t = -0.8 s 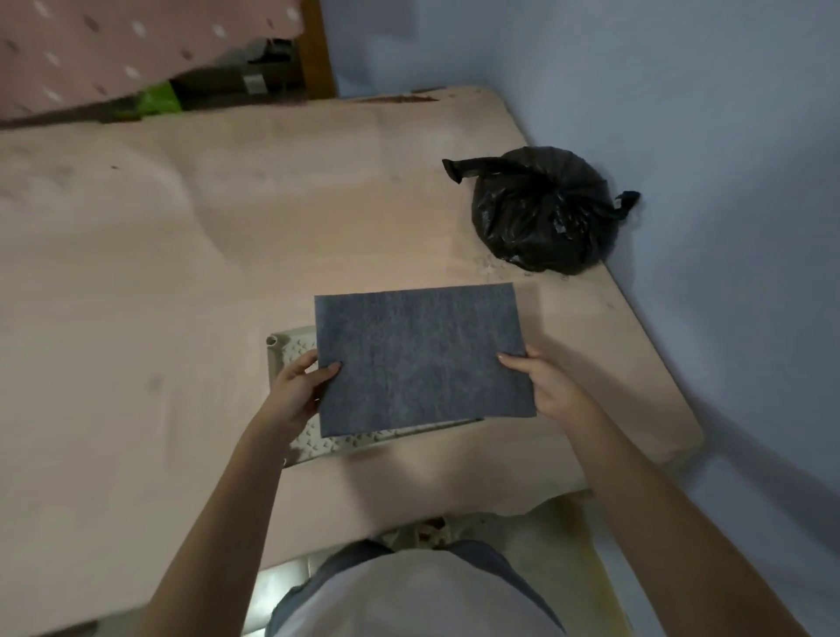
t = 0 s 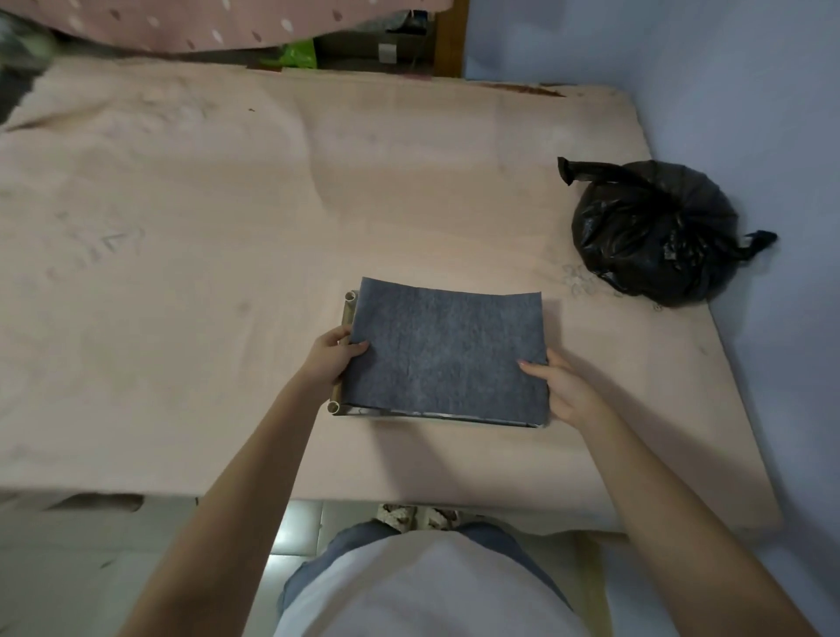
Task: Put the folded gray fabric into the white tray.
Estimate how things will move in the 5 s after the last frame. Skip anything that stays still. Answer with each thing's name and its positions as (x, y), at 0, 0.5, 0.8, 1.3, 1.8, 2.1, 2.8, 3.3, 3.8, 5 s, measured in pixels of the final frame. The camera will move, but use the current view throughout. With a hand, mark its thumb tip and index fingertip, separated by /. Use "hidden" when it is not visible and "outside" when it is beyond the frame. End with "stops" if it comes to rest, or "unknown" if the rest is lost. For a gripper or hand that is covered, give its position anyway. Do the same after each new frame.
gray fabric sheet: (448, 355) (448, 355) (451, 357) (505, 339) (460, 364) (450, 357) (441, 360) stops
left hand: (368, 344)/(368, 334) (370, 349)/(370, 333) (376, 364)/(370, 320) (453, 341)/(443, 301) (382, 368)/(380, 334) (369, 362)/(366, 331) (392, 368)/(387, 324) (443, 387)/(446, 346) (434, 383)/(440, 342) (417, 347)/(406, 318)
right hand: (512, 360)/(512, 345) (513, 363)/(512, 347) (514, 363)/(514, 348) (558, 350)/(557, 333) (526, 368)/(525, 354) (512, 353)/(510, 340) (503, 364)/(511, 349) (507, 355)/(524, 347) (487, 352)/(497, 331) (449, 339)/(461, 310)

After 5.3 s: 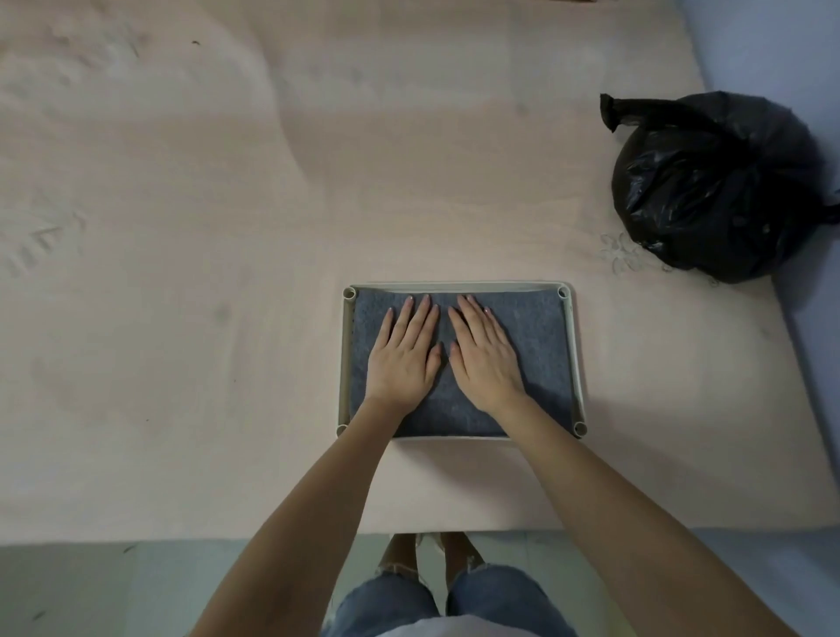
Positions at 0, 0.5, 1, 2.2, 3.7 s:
left hand: (437, 344)/(429, 312) (406, 330)/(381, 299) (429, 361)/(404, 300) (400, 426)/(403, 353) (337, 373)/(328, 331)
right hand: (454, 342)/(457, 309) (513, 331)/(537, 300) (481, 366)/(496, 310) (528, 423)/(523, 344) (577, 356)/(582, 357)

